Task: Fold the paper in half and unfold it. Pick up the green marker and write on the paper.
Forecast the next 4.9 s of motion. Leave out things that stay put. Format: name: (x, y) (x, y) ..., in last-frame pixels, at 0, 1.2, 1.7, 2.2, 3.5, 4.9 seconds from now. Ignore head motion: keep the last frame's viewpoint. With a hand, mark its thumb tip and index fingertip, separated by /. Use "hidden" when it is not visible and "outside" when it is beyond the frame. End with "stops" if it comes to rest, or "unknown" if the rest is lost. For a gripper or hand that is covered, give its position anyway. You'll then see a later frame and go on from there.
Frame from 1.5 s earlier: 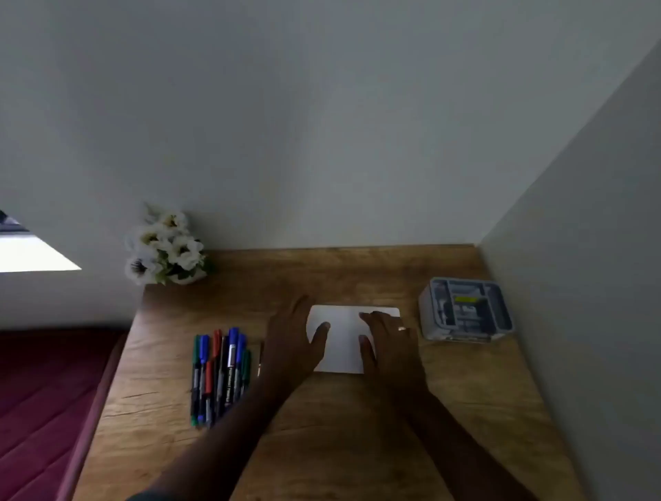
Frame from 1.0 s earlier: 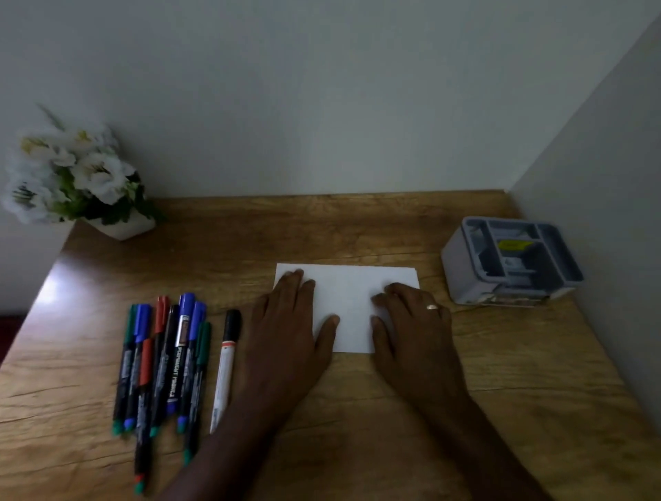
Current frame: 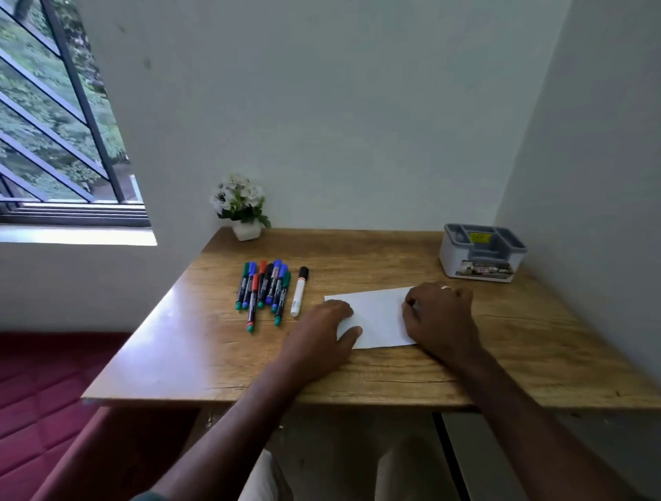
white sheet of paper: (379, 318) (376, 302) stops
green marker with dark barrel: (282, 300) (282, 300) (297, 301) (321, 261) (380, 300) (378, 286)
green marker cap: (286, 280) hidden hidden (309, 258) (340, 289) (335, 291)
left hand: (360, 326)/(355, 304) (285, 263)/(292, 261) (286, 269)/(296, 266) (302, 252)/(305, 254) (342, 286)/(350, 278) (338, 299)/(347, 275)
right hand: (408, 306)/(409, 308) (281, 275)/(293, 275) (281, 281)/(294, 284) (308, 259)/(309, 264) (350, 300)/(361, 297) (331, 292)/(345, 299)

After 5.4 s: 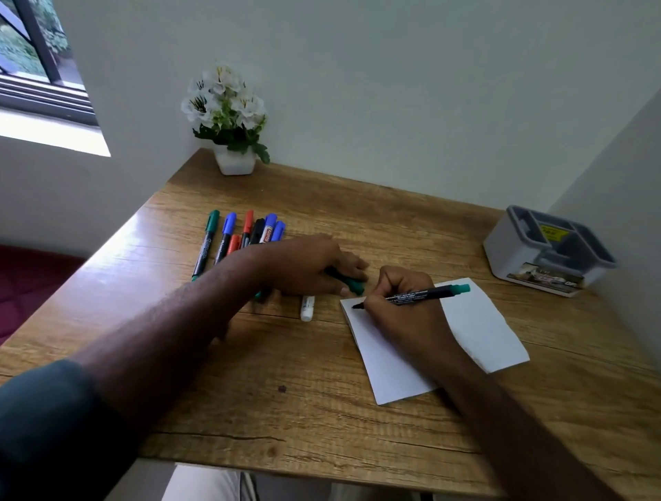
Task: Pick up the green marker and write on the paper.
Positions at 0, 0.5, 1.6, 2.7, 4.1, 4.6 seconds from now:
green marker with dark barrel: (413, 296) (418, 308) (414, 305) (417, 304) (420, 304) (425, 305)
left hand: (348, 288)/(371, 271) (351, 302)/(372, 271) stops
right hand: (364, 293)/(372, 306) (365, 304)/(374, 316) (364, 301)/(376, 315) (369, 299)/(383, 314) (374, 298)/(386, 314) (377, 298)/(393, 314)

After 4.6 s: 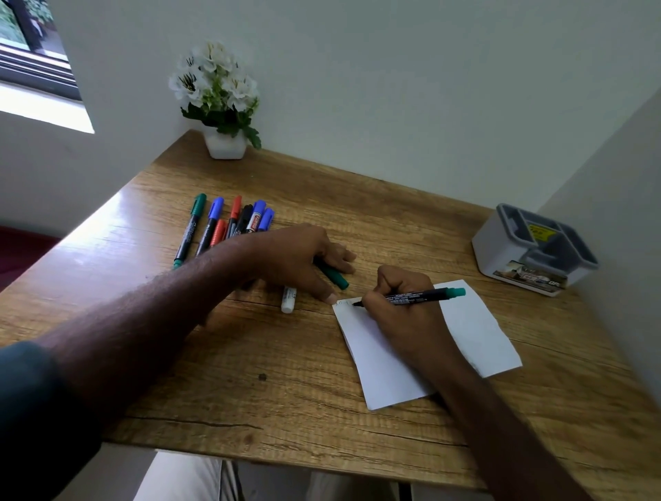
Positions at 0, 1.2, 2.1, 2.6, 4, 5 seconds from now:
green marker with dark barrel: (411, 297) (413, 294) (417, 288) (438, 277) (478, 223) (615, 258)
green marker cap: (333, 275) (334, 275) (335, 277) (357, 235) (443, 240) (647, 247)
left hand: (335, 294)/(358, 265) (336, 295)/(357, 265) (325, 268)/(341, 263) (344, 236)/(359, 226) (391, 238)/(393, 233) (522, 238)/(518, 236)
right hand: (363, 289)/(379, 306) (369, 285)/(381, 301) (389, 272)/(390, 275) (416, 261)/(415, 270) (450, 241)/(432, 225) (625, 243)/(622, 245)

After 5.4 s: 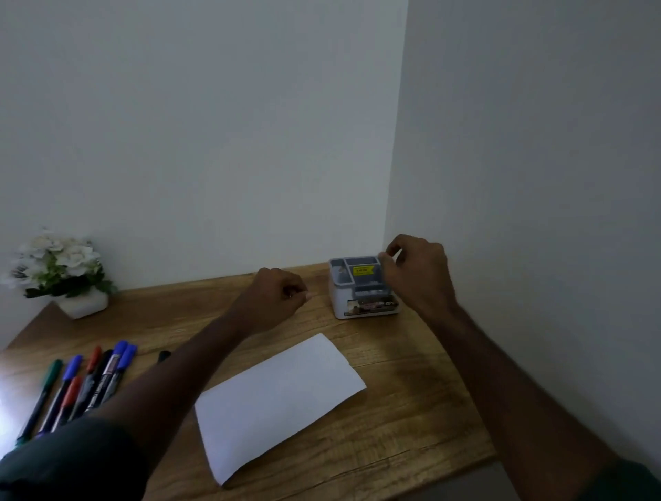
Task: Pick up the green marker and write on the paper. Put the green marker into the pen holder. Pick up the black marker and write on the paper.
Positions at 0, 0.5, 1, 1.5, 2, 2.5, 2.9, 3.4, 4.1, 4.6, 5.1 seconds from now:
black marker with white barrel: (161, 361) (161, 361) (149, 375) (220, 324) (247, 328) (272, 313) (259, 359) (260, 347) (255, 355) (253, 355) (269, 345)
black marker cap: (164, 355) (148, 358) (130, 361) (185, 324) (212, 342) (209, 351) (207, 358) (208, 368) stops
left hand: (309, 294)/(308, 296) (169, 351)/(174, 352) (135, 365)/(147, 354) (198, 327)/(210, 316) (216, 343)/(236, 333) (202, 344)/(218, 339) (217, 368)/(227, 351) (219, 389)/(235, 345) (215, 387)/(228, 336) stops
right hand: (381, 253)/(387, 256) (182, 362)/(193, 365) (142, 375)/(162, 373) (221, 326)/(219, 319) (228, 319)/(237, 333) (259, 297)/(248, 311) (237, 366)/(240, 371) (234, 358)/(242, 360) (232, 363)/(240, 369) (232, 363)/(244, 370) (243, 351)/(251, 358)

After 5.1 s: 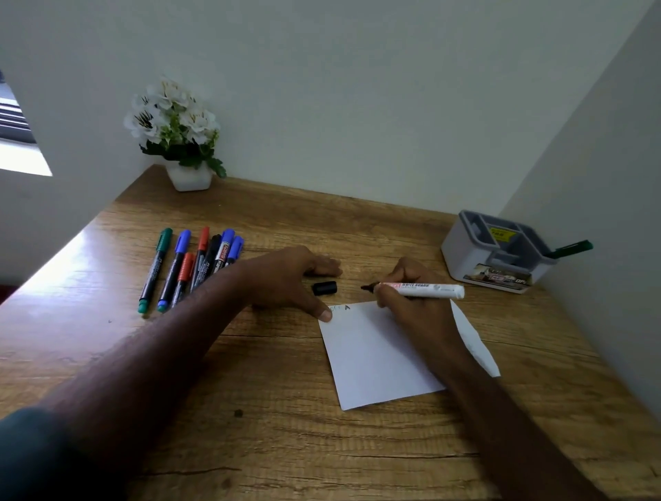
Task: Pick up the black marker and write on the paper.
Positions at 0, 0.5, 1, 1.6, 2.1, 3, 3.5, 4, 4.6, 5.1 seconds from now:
black marker with white barrel: (414, 289) (398, 300) (400, 299) (411, 294) (406, 298) (408, 299) (409, 299) (412, 299) (420, 291) (415, 296)
left hand: (333, 310)/(345, 260) (334, 312)/(353, 272) stops
right hand: (373, 284)/(383, 295) (366, 295)/(381, 308) (371, 296)/(387, 310) (375, 291)/(380, 301) (374, 297)/(384, 306) (372, 297)/(386, 309) (374, 297)/(390, 309) (375, 296)/(392, 309) (385, 290)/(396, 302) (382, 296)/(397, 307)

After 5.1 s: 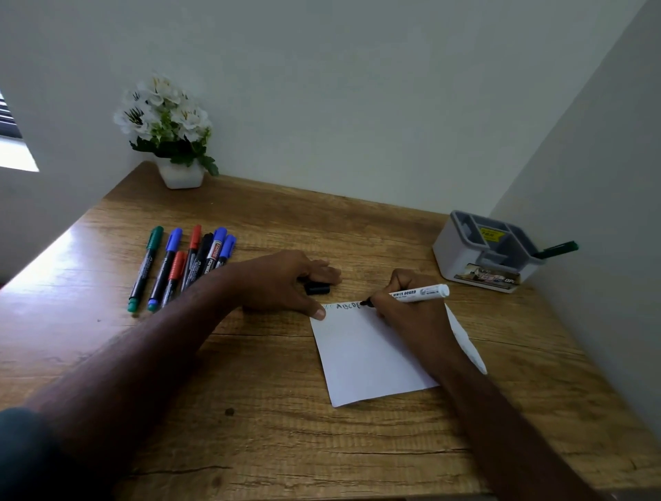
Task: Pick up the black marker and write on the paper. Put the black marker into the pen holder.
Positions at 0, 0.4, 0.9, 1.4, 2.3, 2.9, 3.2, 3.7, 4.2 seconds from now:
black marker with white barrel: (406, 295) (407, 294) (420, 287) (411, 285) (398, 286) (407, 262) (496, 226) (579, 235) (556, 240)
black marker cap: (317, 288) (317, 288) (317, 288) (327, 274) (349, 278) (362, 265) (449, 244) (616, 239) (573, 226)
left hand: (326, 311)/(345, 271) (325, 312)/(344, 272) (325, 301)/(344, 257) (329, 283)/(340, 274) (344, 282)/(355, 281) (360, 275)/(371, 268) (411, 261)/(411, 247) (506, 241)/(494, 240) (504, 238)/(492, 242)
right hand: (374, 295)/(388, 306) (375, 295)/(389, 305) (387, 280)/(396, 289) (388, 277)/(389, 287) (380, 279)/(385, 286) (373, 278)/(383, 267) (460, 236)/(448, 237) (602, 233)/(601, 233) (559, 221)/(561, 227)

